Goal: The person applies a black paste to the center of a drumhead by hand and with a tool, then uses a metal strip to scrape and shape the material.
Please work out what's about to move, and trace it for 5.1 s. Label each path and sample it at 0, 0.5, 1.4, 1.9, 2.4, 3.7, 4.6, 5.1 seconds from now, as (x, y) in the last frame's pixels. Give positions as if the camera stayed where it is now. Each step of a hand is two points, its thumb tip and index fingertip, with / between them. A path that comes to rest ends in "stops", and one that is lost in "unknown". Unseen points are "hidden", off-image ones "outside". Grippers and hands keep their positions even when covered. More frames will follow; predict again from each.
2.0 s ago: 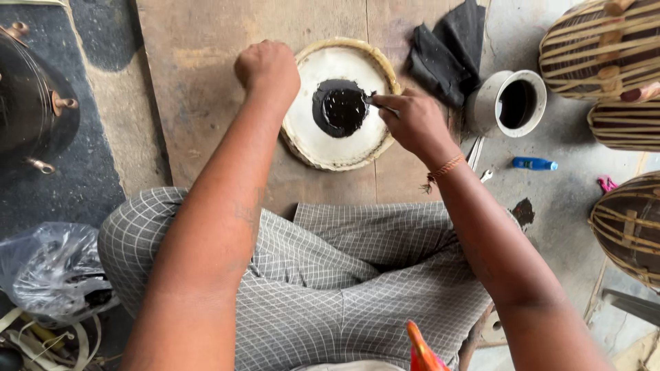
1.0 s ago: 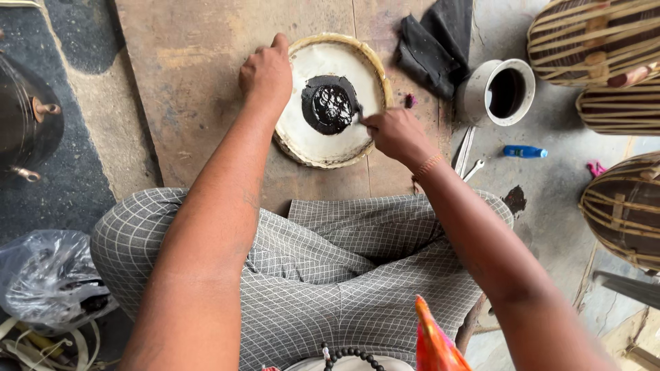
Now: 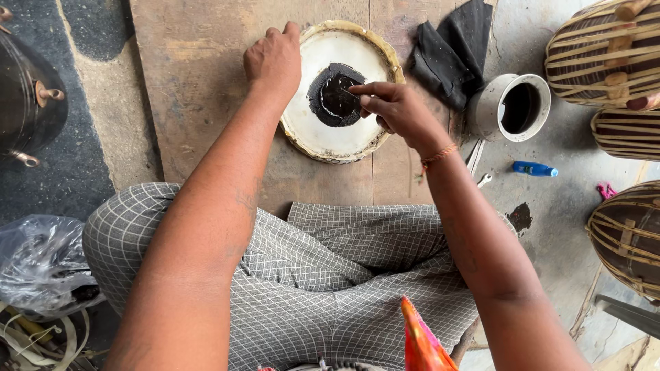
curved metal scraper strip: (386, 109) (385, 112) (401, 126) (417, 132) hidden (367, 132) (377, 110) (400, 153)
left hand: (285, 47)/(282, 37) (284, 48)/(281, 37) (282, 48)/(278, 38) (287, 48)/(281, 38) (292, 48)/(286, 36) (287, 44)/(282, 33) (290, 42)/(285, 36) (310, 57)/(293, 37)
right hand: (364, 101)/(355, 91) (365, 102)/(360, 86) (375, 89)/(365, 79) (386, 93)/(379, 81) (367, 91)/(361, 82) (366, 135)/(362, 135) (383, 110)/(370, 111) (402, 106)/(396, 109)

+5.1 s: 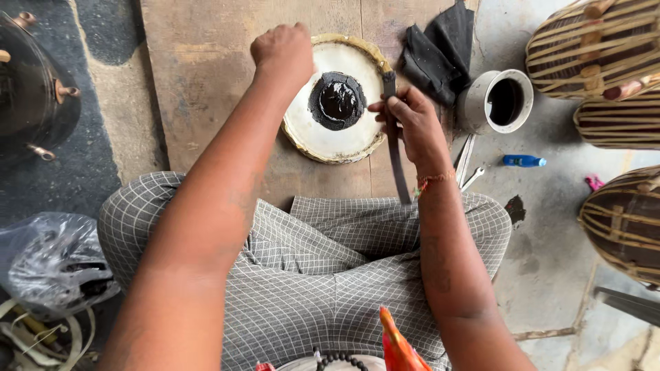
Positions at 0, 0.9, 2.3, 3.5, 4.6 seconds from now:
curved metal scraper strip: (393, 138) (339, 146) (339, 158) (304, 119) hidden
left hand: (308, 62)/(292, 45) (369, 104)/(362, 112) (372, 124)/(361, 127) (340, 87)/(330, 92) (254, 47)/(253, 45)
right hand: (391, 95)/(385, 98) (384, 95)/(383, 93) (377, 94)/(379, 108) (371, 97)/(376, 95) (367, 110)/(354, 95)

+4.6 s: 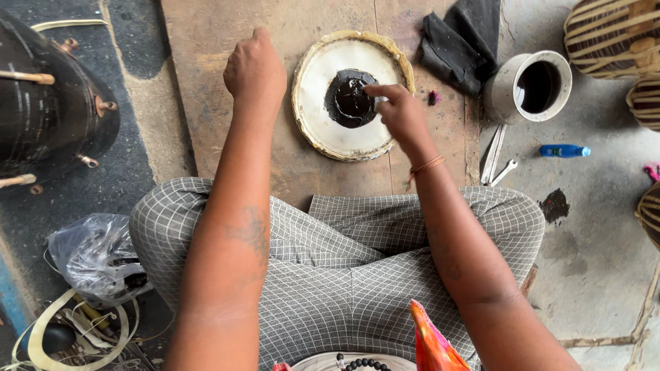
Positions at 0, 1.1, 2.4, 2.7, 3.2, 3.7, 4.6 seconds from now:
curved metal scraper strip: hidden (234, 94) (234, 94) (234, 94) (258, 60) (385, 127) (377, 107)
left hand: (263, 48)/(262, 47) (293, 79)/(290, 67) (295, 82)/(289, 70) (295, 82)/(289, 70) (258, 49)/(252, 40) (406, 95)/(408, 100) (393, 68)/(386, 74)
right hand: (380, 103)/(366, 88) (423, 92)/(418, 94) (458, 116)/(428, 113) (441, 94)/(425, 100) (445, 65)/(412, 75) (428, 84)/(433, 27) (422, 71)/(422, 46)

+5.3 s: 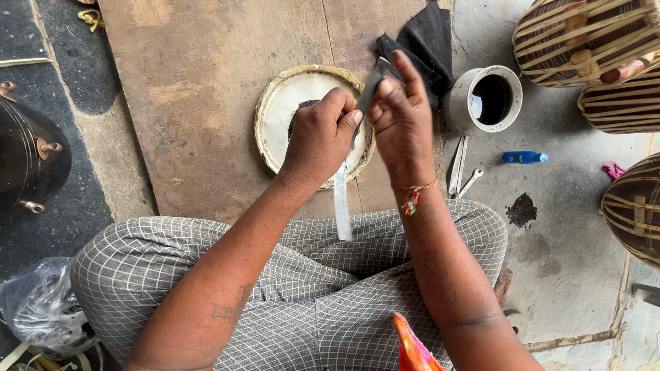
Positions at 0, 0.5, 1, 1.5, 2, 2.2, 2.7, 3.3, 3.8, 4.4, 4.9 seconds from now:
round white drumhead with black center: (315, 127) (315, 127) (315, 127) (315, 127) (313, 132) (317, 127) (327, 119) (331, 121) (333, 120) (322, 145) (315, 145)
curved metal scraper strip: (345, 153) (263, 96) (221, 81) (242, 61) (211, 82) stops
left hand: (357, 111)/(349, 113) (265, 60)/(259, 66) (205, 87)/(206, 87) (230, 84)/(212, 73) (255, 103)/(251, 96) (253, 96)/(252, 99) (258, 105)/(245, 84) (260, 114)/(244, 87) (260, 115)/(244, 93) (273, 125)/(253, 99) (269, 114)/(261, 101)
right hand: (385, 85)/(396, 54) (387, 94)/(389, 90) (373, 108)/(361, 103) (343, 150)/(322, 121) (349, 151)/(325, 127) (355, 157)/(334, 133) (568, 231)/(552, 226) (511, 215)/(532, 208) (511, 204)/(526, 197) (395, 187)/(395, 147) (352, 152)/(317, 136)

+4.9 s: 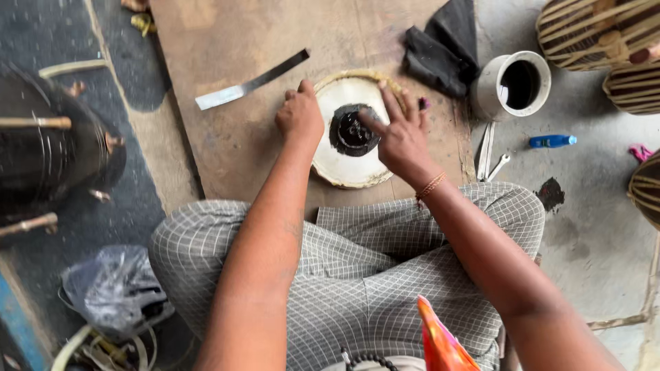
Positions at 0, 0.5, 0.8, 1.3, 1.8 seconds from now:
right hand: (389, 136)/(355, 122) (387, 134)/(357, 118) (385, 142)/(356, 123) (389, 141)/(357, 124) (376, 149)/(349, 128)

